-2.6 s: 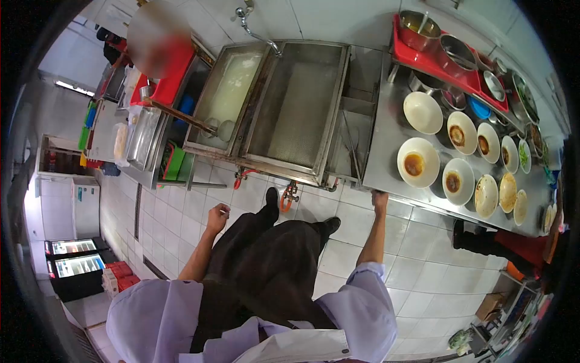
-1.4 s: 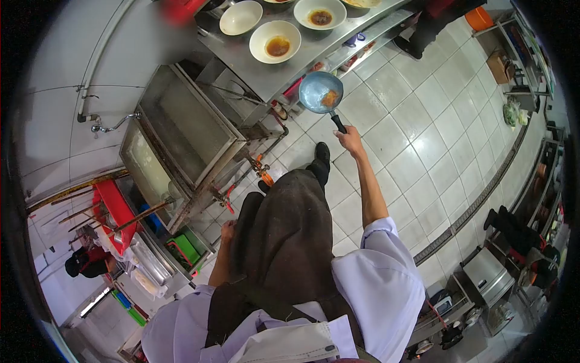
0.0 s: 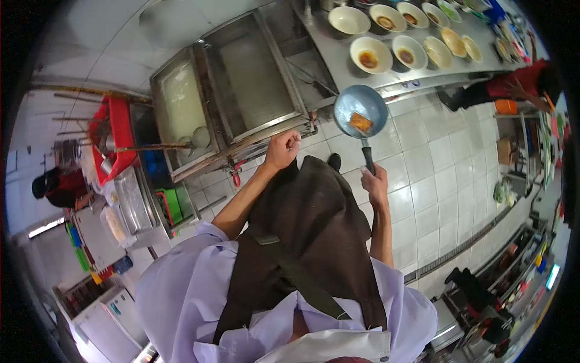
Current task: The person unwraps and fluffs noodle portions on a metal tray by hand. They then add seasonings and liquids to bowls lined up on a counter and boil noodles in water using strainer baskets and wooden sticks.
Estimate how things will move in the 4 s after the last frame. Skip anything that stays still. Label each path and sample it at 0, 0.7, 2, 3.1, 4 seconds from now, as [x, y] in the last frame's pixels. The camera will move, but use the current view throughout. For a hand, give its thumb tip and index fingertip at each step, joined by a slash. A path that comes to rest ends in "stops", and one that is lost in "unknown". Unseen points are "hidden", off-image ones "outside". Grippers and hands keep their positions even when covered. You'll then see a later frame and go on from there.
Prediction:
blue saucepan with black handle: [360, 111] [297, 89] [136, 95] [159, 81] [163, 76]
strainer basket with wooden handle: hidden hidden [73, 134] [157, 107] [151, 113]
orange-brown food piece: [360, 122] [310, 90] [167, 89] [171, 95] [152, 115]
left hand: [297, 138]/[297, 136] [188, 168]/[188, 169] [52, 120]/[50, 117] [131, 74]/[132, 75] [119, 108]/[120, 110]
right hand: [361, 165]/[365, 170] [325, 142]/[330, 144] [157, 121]/[160, 122] [181, 104]/[186, 99] [177, 91]/[183, 86]

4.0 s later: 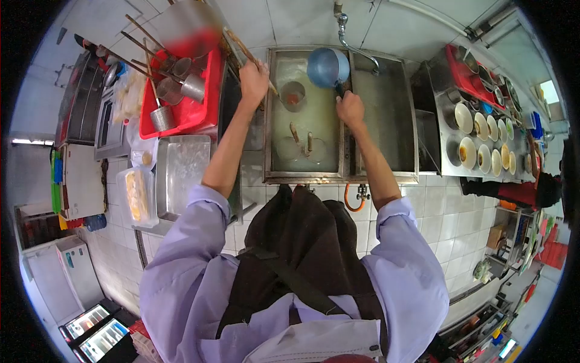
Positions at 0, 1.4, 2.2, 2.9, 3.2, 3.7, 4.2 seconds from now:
blue saucepan with black handle: [328, 68] [297, 71] [300, 71] [394, 113] [438, 131] [437, 122] [436, 113]
strainer basket with wooden handle: [293, 95] [288, 103] [288, 101] [295, 83] stops
orange-brown food piece: [293, 99] [288, 106] [289, 104] [295, 85] stops
left hand: [263, 62]/[261, 64] [265, 76]/[264, 76] [267, 72]/[266, 70] [274, 43]/[269, 38] [245, 53]/[238, 49] [223, 197]/[227, 198] [277, 251]/[275, 256]
right hand: [339, 96]/[346, 96] [307, 82]/[310, 84] [312, 89]/[319, 94] [420, 151]/[421, 162] [457, 163]/[459, 170] [464, 143]/[465, 142] [468, 137]/[465, 125]

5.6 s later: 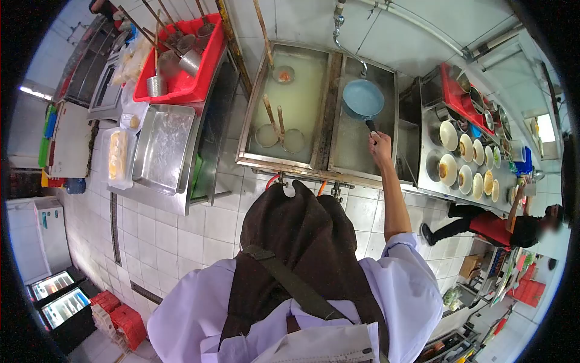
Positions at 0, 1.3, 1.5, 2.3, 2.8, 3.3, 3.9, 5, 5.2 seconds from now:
blue saucepan with black handle: [362, 98] [326, 64] [328, 62] [363, 120] [359, 105] [334, 92] [326, 79] [413, 150] [425, 162]
left hand: [233, 225]/[234, 229] [225, 216]/[226, 219] [225, 215]/[226, 219] [214, 176]/[216, 176] [232, 210]/[231, 209] [236, 206]/[234, 204] [198, 176]/[198, 180] unknown
right hand: [373, 129]/[370, 133] [343, 99]/[346, 96] [347, 105]/[352, 102] [363, 139]/[364, 143] [366, 137]/[366, 140] [342, 117]/[345, 123] [335, 117]/[339, 117] unknown

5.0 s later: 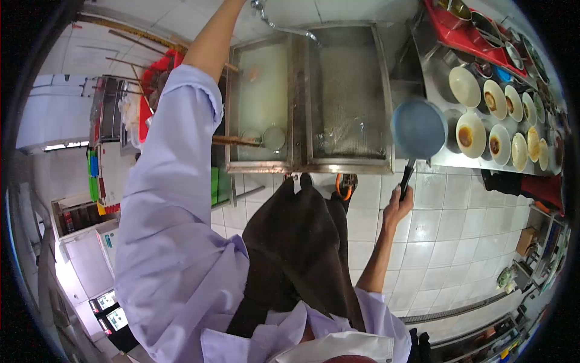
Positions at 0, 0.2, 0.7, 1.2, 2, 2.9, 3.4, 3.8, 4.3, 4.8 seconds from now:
blue saucepan with black handle: [400, 121] [425, 133] [418, 145] [419, 212] [392, 243] [442, 183] [437, 157] hidden hidden hidden

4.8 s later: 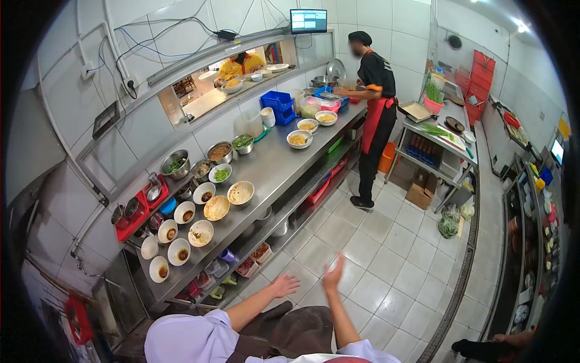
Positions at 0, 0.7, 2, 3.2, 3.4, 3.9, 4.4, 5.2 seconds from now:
yellow noodle portion: hidden hidden hidden hidden hidden hidden [89, 355] [118, 329]
left hand: [286, 268]/[295, 274] [203, 318]/[202, 311] unknown
right hand: [325, 263]/[336, 253] [210, 296]/[205, 297] unknown

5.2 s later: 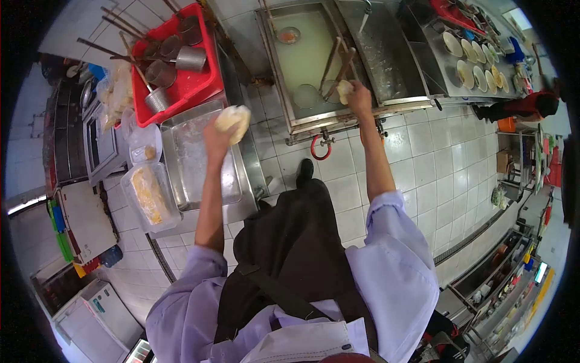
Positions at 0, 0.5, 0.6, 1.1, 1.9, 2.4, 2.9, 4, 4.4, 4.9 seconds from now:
yellow noodle portion: [233, 123] [310, 101] [310, 101] [310, 101] [310, 101] [310, 101] hidden hidden hidden hidden
steel pot of yellow oil: hidden hidden hidden hidden outside outside outside outside [469, 32] [461, 42]
metal oil ladle: hidden hidden hidden hidden hidden outside outside [445, 19] [445, 30] [449, 46]
left hand: [236, 123]/[225, 112] [297, 84]/[293, 74] [294, 86]/[290, 76] [352, 57]/[345, 54] [433, 45]/[421, 36] [388, 183]/[378, 182] [436, 97]/[434, 91] outside [468, 38]/[464, 39] [463, 49]/[459, 46]
right hand: [349, 90]/[351, 80] [397, 119]/[398, 116] [407, 137]/[408, 135] [425, 153]/[427, 152] [451, 137]/[451, 137] [480, 114]/[479, 112] [489, 63]/[487, 62] [491, 39]/[489, 38] [477, 31]/[472, 25] [471, 35]/[470, 36]

